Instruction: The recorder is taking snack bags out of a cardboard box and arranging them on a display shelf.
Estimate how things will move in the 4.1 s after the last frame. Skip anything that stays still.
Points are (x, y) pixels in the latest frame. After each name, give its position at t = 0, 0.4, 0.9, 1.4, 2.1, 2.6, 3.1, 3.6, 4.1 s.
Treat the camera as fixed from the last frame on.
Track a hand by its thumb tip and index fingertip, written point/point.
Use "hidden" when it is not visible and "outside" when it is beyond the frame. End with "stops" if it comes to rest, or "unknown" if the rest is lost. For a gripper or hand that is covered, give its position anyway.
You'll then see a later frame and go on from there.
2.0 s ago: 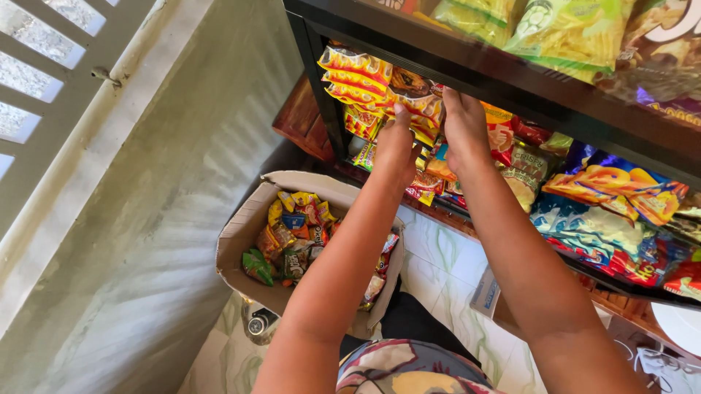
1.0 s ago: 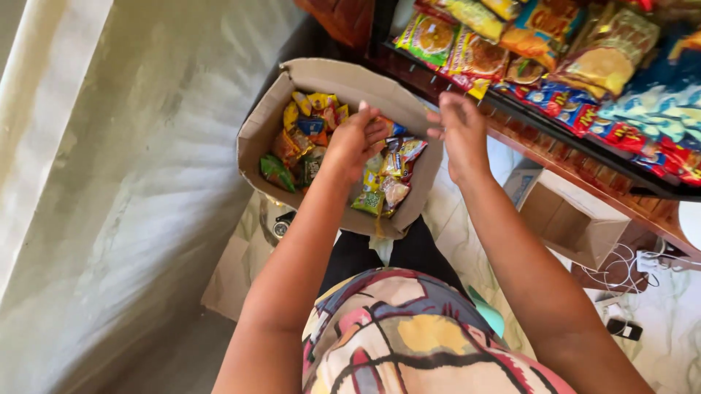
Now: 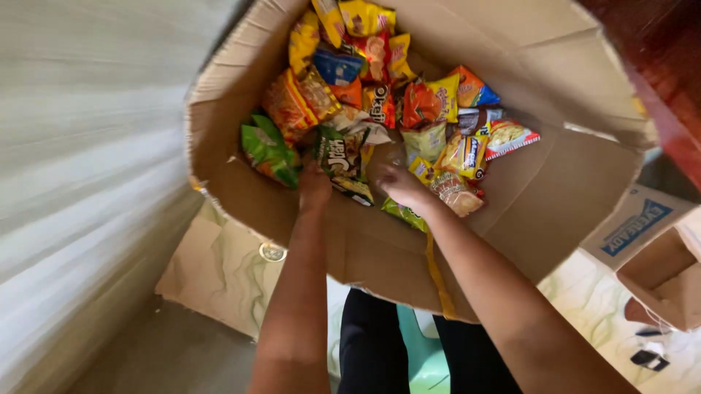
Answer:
green Mang Juan chicharron bag: (342, 152) (346, 153) (379, 180) (619, 285) hidden hidden hidden hidden hidden
left hand: (319, 169)/(314, 157) (327, 160)/(321, 141) (346, 182)/(347, 176) (468, 228)/(463, 217) unknown
right hand: (377, 181)/(378, 164) (359, 172)/(365, 145) (405, 180)/(414, 154) (686, 239)/(628, 229) unknown

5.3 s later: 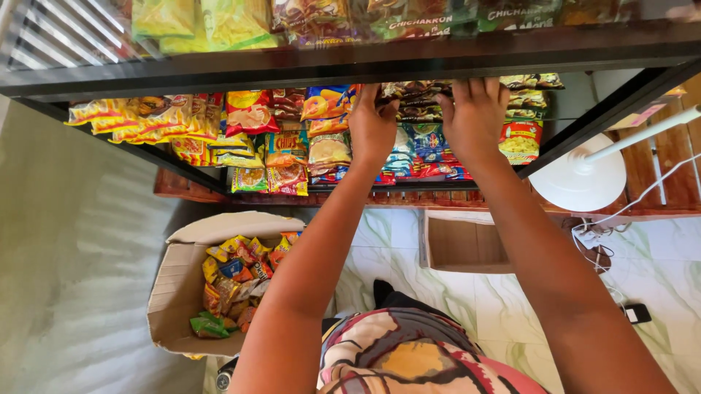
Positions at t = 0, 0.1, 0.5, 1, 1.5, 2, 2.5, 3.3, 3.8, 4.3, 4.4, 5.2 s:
green Mang Juan chicharron bag: (416, 90) (414, 92) (417, 96) (418, 77) (428, 60) (423, 54) (417, 55) (412, 57) (412, 58) (409, 58) (409, 58) hidden
left hand: (395, 102)/(381, 74) (393, 104)/(380, 76) (394, 109)/(388, 80) (404, 101)/(390, 68) (419, 84)/(412, 46) (415, 67)/(404, 27) (417, 77)/(401, 29) (422, 74)/(406, 33) (420, 84)/(400, 36) (414, 114)/(393, 56) (406, 132)/(394, 79) (263, 259)/(255, 239)
right hand: (438, 98)/(454, 83) (439, 97)/(454, 82) (440, 96)/(451, 81) (438, 88)/(450, 60) (442, 73)/(455, 46) (447, 57)/(456, 46) (421, 88)/(445, 37) (428, 91)/(434, 47) (425, 95)/(437, 50) (416, 119)/(426, 62) (411, 129)/(422, 77) (271, 256)/(256, 235)

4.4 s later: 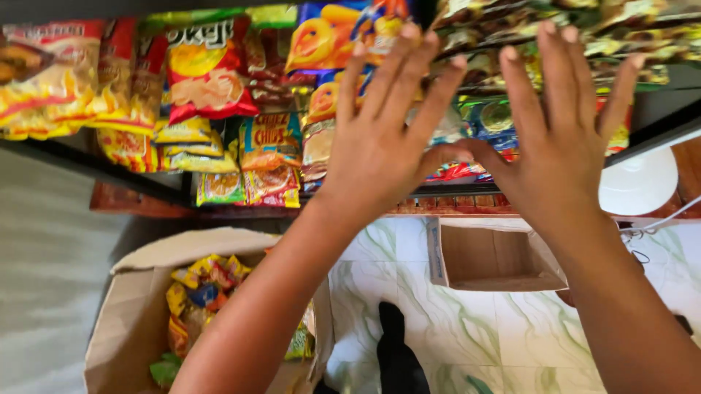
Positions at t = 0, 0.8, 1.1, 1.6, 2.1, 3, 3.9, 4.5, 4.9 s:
red and yellow Oishi prawn crackers bag: (179, 333) (179, 333) (179, 333) (179, 333) (163, 320) (223, 358) outside (158, 340) (143, 315)
left hand: (463, 153)/(454, 61) (230, 332)/(215, 307) (168, 380)/(152, 366) (129, 367)/(115, 365) (150, 347)/(136, 340) outside outside outside outside
right hand: (463, 145)/(504, 57) (241, 331)/(216, 305) (182, 372)/(157, 352) (150, 351)/(154, 334) (144, 341)/(147, 325) (170, 369)/(170, 373) outside outside outside/(45, 371)

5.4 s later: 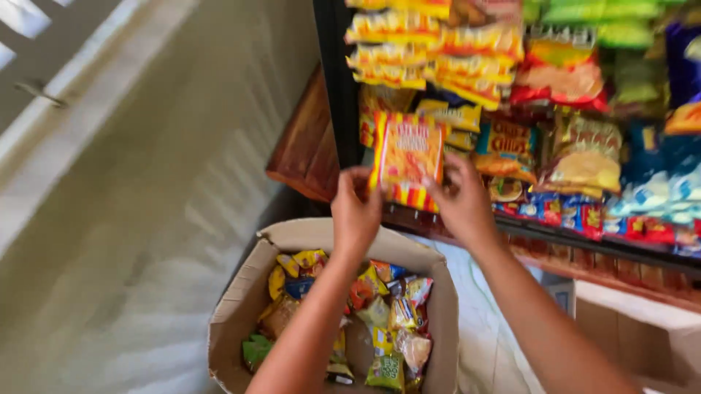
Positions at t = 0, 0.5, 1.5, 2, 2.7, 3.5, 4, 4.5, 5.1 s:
red and yellow Oishi prawn crackers bag: (409, 160) (381, 100) (364, 95) (367, 96) hidden hidden hidden hidden (346, 90)
golden Crispy Patata bag: (279, 315) (279, 315) (279, 315) (279, 315) (279, 315) (252, 289) (270, 302) (287, 325) (316, 345)
left hand: (382, 184)/(365, 173) (360, 122)/(342, 119) (382, 135)/(353, 109) (381, 139)/(356, 107) (348, 212)/(341, 198) (251, 305)/(240, 297) (258, 305)/(249, 299) (278, 321)/(274, 313) (309, 348)/(299, 319)
right hand: (425, 182)/(445, 157) (397, 116)/(407, 94) (384, 98)/(386, 90) (379, 117)/(377, 93) (392, 204)/(395, 194) (274, 315)/(273, 312) (275, 314)/(274, 308) (297, 341)/(305, 307) (329, 323)/(329, 303)

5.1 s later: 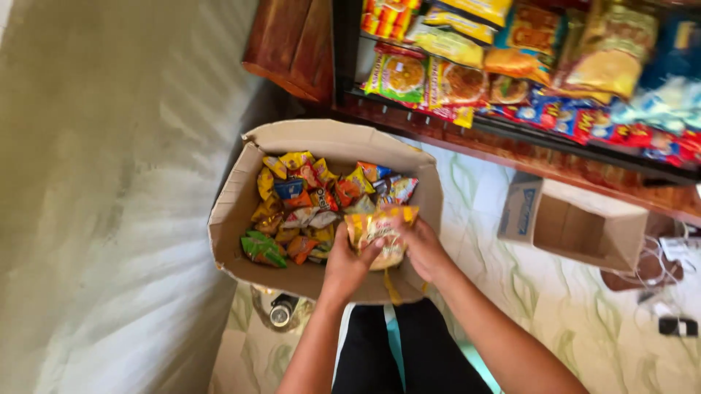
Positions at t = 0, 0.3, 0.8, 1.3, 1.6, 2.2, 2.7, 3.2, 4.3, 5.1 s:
golden Crispy Patata bag: (380, 235) (407, 261) (465, 301) (458, 277) (489, 287) (537, 269) (648, 158) (680, 49) (669, 24) (677, 13)
left hand: (383, 238)/(368, 219) (396, 239)/(386, 234) (434, 256)/(420, 243) (428, 256)/(401, 235) (444, 263)/(423, 241) (495, 236)/(478, 218) (608, 182)/(560, 150) (620, 68)/(597, 48) (620, 51)/(592, 41) (617, 44)/(605, 28)
right hand: (394, 222)/(387, 208) (416, 231)/(411, 228) (465, 253)/(460, 246) (509, 289)/(494, 279) (525, 294)/(520, 280) (568, 294)/(582, 262) (662, 186)/(668, 177) (633, 111)/(678, 86) (617, 103)/(655, 42) (616, 90)/(653, 33)

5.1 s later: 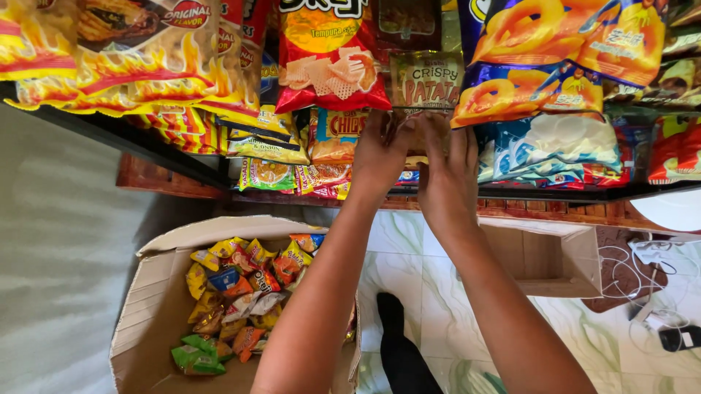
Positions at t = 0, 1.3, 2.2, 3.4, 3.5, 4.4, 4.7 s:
golden Crispy Patata bag: (427, 101) (441, 134) stops
bright green corn chips bag: (198, 357) (198, 357) (173, 327) outside outside outside outside
left hand: (411, 123)/(401, 106) (267, 335)/(265, 323) (186, 320)/(178, 318) outside outside outside unknown
right hand: (426, 168)/(423, 117) (277, 330)/(256, 310) (183, 354)/(179, 332) outside outside outside outside

